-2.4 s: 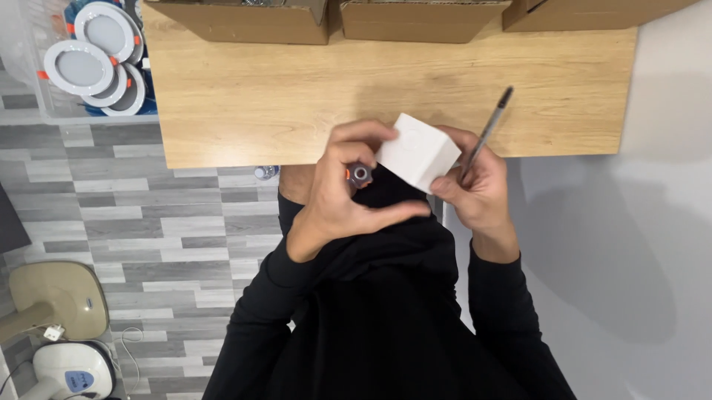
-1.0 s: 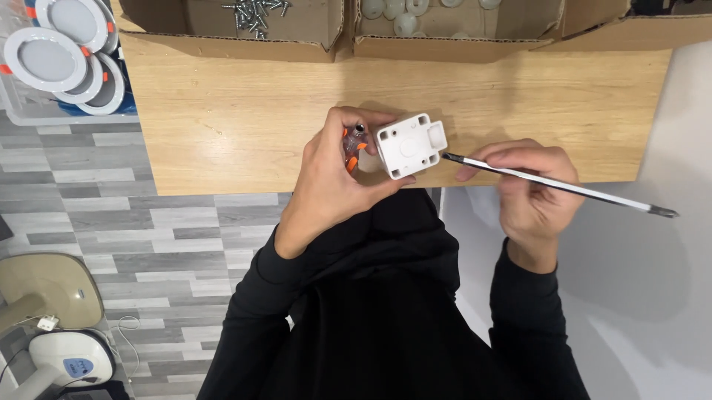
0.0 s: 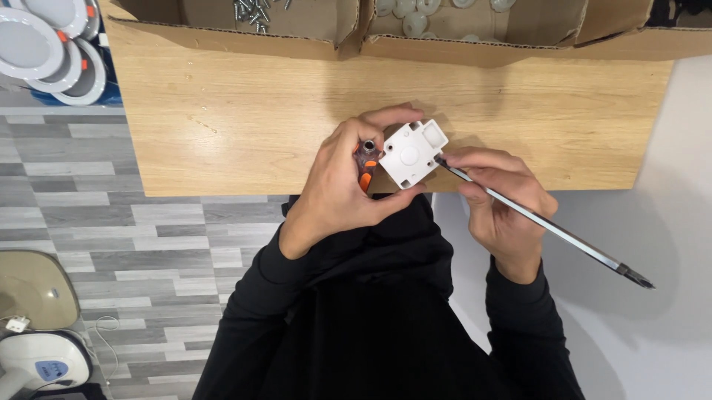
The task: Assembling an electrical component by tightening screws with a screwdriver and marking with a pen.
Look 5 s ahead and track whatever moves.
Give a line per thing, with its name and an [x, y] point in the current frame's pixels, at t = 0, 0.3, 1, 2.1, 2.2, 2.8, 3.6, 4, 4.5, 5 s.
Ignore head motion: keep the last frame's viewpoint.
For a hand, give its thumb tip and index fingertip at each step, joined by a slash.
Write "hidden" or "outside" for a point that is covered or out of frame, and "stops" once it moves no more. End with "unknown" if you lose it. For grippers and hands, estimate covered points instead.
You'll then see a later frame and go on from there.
right hand: [464, 186]/[478, 176] [462, 185]/[472, 175] [464, 185]/[472, 173] [460, 186]/[466, 178] [461, 192]/[467, 179] [463, 192]/[469, 179] [460, 187]/[464, 179] [457, 187]/[460, 181] [465, 190]/[474, 179] [464, 190]/[473, 179]

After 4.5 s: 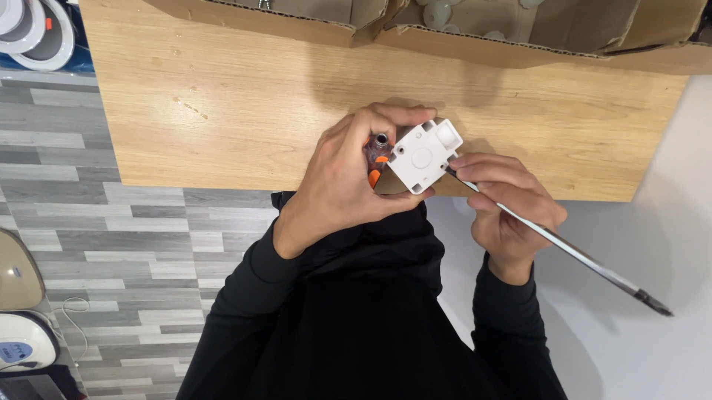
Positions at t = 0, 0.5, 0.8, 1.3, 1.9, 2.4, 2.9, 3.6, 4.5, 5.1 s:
metal screwdriver shaft: [553, 238] [554, 241] [553, 237] [549, 241] [553, 238] [552, 240] [529, 254] [532, 254] [512, 217] [525, 198]
right hand: [479, 201]/[488, 189] [478, 202]/[487, 189] [482, 199]/[490, 189] [479, 198]/[485, 190] [476, 194]/[486, 186] [475, 193]/[486, 188] [456, 214]/[458, 207] [457, 214]/[462, 212] [430, 177]/[436, 174] [442, 176]/[447, 167]

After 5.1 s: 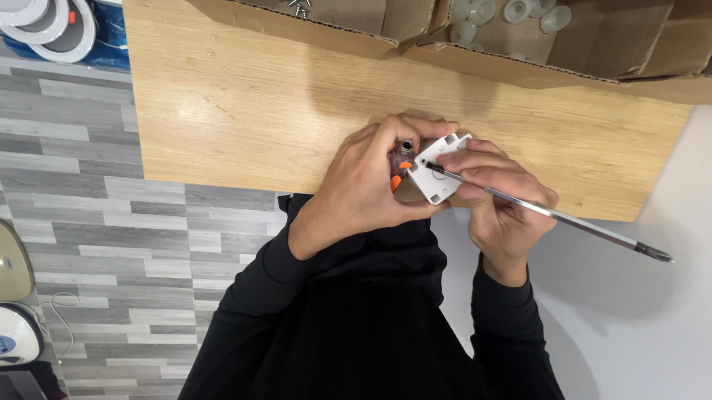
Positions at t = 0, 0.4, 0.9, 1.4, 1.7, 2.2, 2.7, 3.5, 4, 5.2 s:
metal screwdriver shaft: [545, 211] [541, 211] [539, 213] [525, 233] [521, 233] [525, 230] [529, 228] [535, 225] [539, 224] [532, 225]
right hand: [465, 186]/[468, 178] [460, 180]/[462, 178] [453, 179]/[460, 179] [449, 186]/[456, 186] [448, 187]/[455, 185] [451, 182]/[455, 188] [453, 178]/[458, 183] [451, 181]/[457, 185] [454, 179]/[453, 190] [449, 177]/[455, 182]

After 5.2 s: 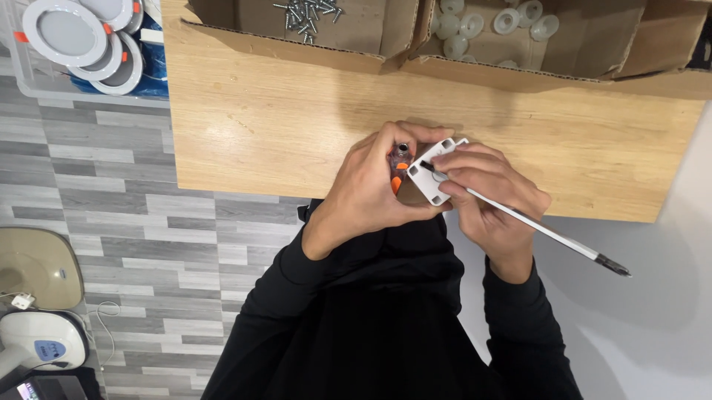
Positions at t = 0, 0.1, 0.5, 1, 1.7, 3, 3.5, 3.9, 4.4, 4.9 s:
white plastic housing: [436, 170] [437, 170] [437, 171] [438, 172] [446, 172] [450, 183] [465, 217] [402, 145] [435, 213] [448, 236]
metal screwdriver shaft: [523, 218] [527, 219] [525, 220] [545, 216] [587, 194] [577, 181] [571, 180] [568, 176] [558, 168] [560, 169]
orange screwdriver handle: [399, 166] [399, 166] [400, 166] [400, 166] [401, 166] [392, 216] [392, 245] [377, 213] [347, 234] [364, 243]
left hand: [454, 208]/[416, 154] [458, 205]/[415, 153] [457, 204]/[418, 153] [453, 213]/[416, 153] [456, 216]/[419, 153] [437, 217]/[389, 176] [470, 249]/[401, 223] [348, 155]/[408, 140] [445, 247]/[362, 217] [454, 254]/[387, 242]
right hand: [443, 176]/[449, 181] [445, 181]/[452, 183] [447, 175]/[450, 181] [469, 173]/[481, 172] [517, 159]/[518, 152] [516, 164]/[517, 160] [507, 166]/[505, 160] [503, 155]/[502, 154] [491, 146]/[491, 144] [491, 145]/[489, 146]

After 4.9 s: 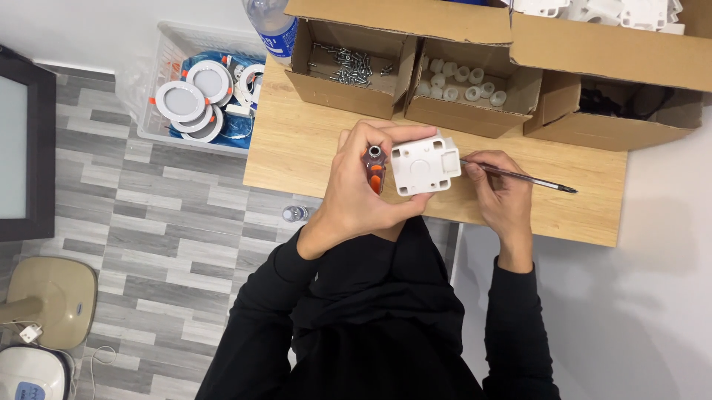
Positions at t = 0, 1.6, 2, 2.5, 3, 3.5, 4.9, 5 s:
metal screwdriver shaft: [516, 176] [499, 177] [505, 175] [521, 178] [485, 202] [477, 229] [418, 172] [418, 172]
orange screwdriver handle: [375, 170] hidden [574, 64] [403, 172] [381, 200] [364, 229] [341, 164] [341, 164]
right hand: [467, 160]/[466, 162] [473, 170]/[468, 166] [478, 168]/[471, 165] [495, 168]/[484, 164] [454, 203]/[447, 194] [425, 236]/[421, 233] [441, 170]/[447, 174] [441, 168]/[446, 170]

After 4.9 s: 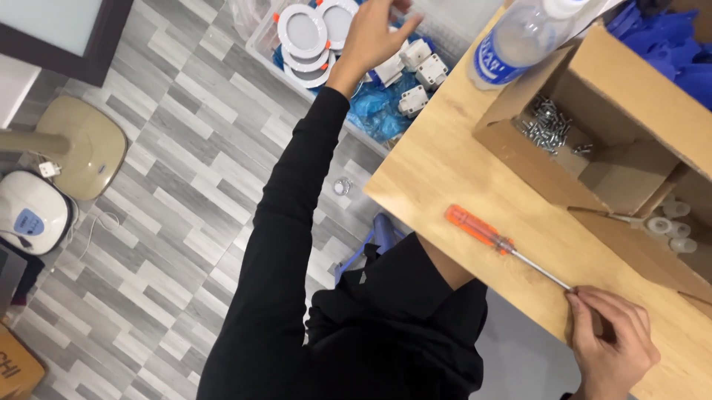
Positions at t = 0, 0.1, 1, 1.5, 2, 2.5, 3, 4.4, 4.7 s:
white and blue electrical component: hidden hidden [347, 88] [490, 288] [578, 342] [571, 331] [579, 338] stops
left hand: [419, 21]/[408, 12] [409, 51]/[401, 24] [363, 100]/[343, 58] [490, 312]/[506, 270] [570, 354]/[602, 351] [570, 342]/[591, 333] [574, 344]/[600, 353] [569, 340]/[587, 352] [576, 338]/[589, 350]
right hand: [573, 285]/[580, 295] [575, 284]/[583, 292] [579, 292]/[589, 290] [520, 333]/[568, 310] [541, 331]/[592, 317] [538, 324]/[589, 311] stops

